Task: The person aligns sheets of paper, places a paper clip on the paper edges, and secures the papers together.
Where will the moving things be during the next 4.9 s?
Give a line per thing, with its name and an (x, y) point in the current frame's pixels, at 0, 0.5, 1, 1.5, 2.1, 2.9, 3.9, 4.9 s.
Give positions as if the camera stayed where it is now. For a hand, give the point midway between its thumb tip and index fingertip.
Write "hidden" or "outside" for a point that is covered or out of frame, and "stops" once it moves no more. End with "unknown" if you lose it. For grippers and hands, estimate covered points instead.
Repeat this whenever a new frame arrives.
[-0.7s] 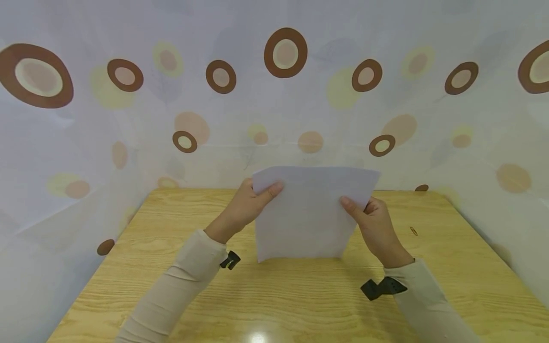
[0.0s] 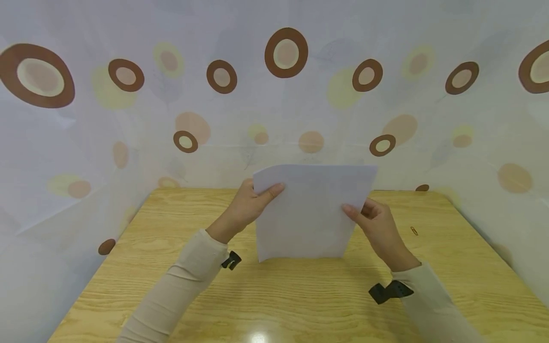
small red paper clip: (414, 231) (414, 231) (414, 231) hidden hidden hidden (371, 253) (369, 255)
right hand: (347, 203) (376, 223) unknown

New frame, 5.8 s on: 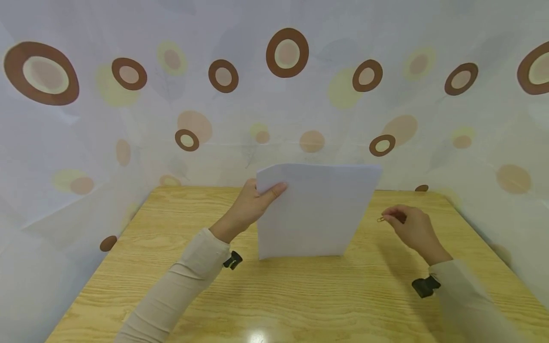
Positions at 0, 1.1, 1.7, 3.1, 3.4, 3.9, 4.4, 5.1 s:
small red paper clip: (381, 219) (354, 147) (308, 159) (280, 161) (281, 162) (282, 166) (285, 168) (287, 168)
right hand: (385, 215) (363, 146) (318, 155) (286, 156) (287, 157) (288, 160) (289, 164) (290, 167)

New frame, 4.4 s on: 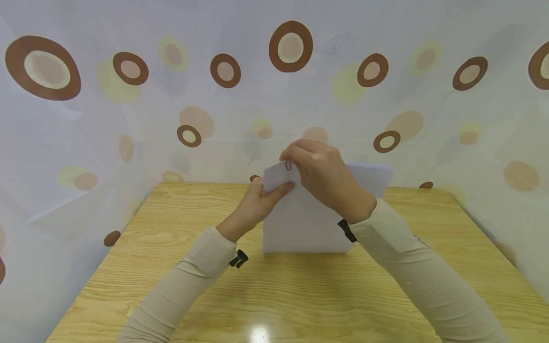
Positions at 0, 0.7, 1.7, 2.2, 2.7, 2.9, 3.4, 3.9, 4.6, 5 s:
right hand: (292, 161) (293, 164) (294, 168) (295, 167) (294, 168) (294, 168) (294, 169) (297, 165) (360, 168) (361, 186)

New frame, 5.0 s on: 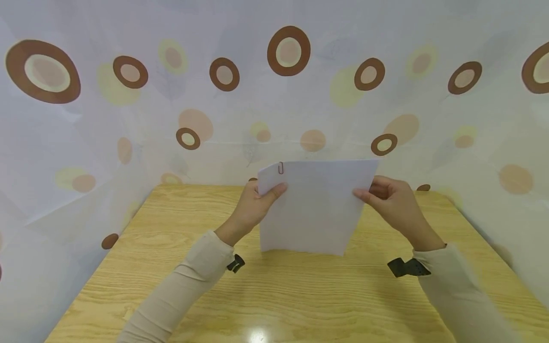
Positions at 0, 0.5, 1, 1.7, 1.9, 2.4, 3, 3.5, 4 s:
stack of white paper sheets: (311, 209) (309, 210) (310, 214) (308, 213) (307, 220) (306, 233) (307, 242) stops
small red paper clip: (280, 168) (281, 168) (279, 175) (284, 154) (282, 164) (282, 186) (283, 199) stops
left hand: (294, 184) (283, 218) (280, 230) (280, 237) (279, 238) (278, 246) (277, 252) stops
right hand: (358, 188) (347, 224) (346, 234) (352, 243) (351, 244) (349, 250) (348, 254) stops

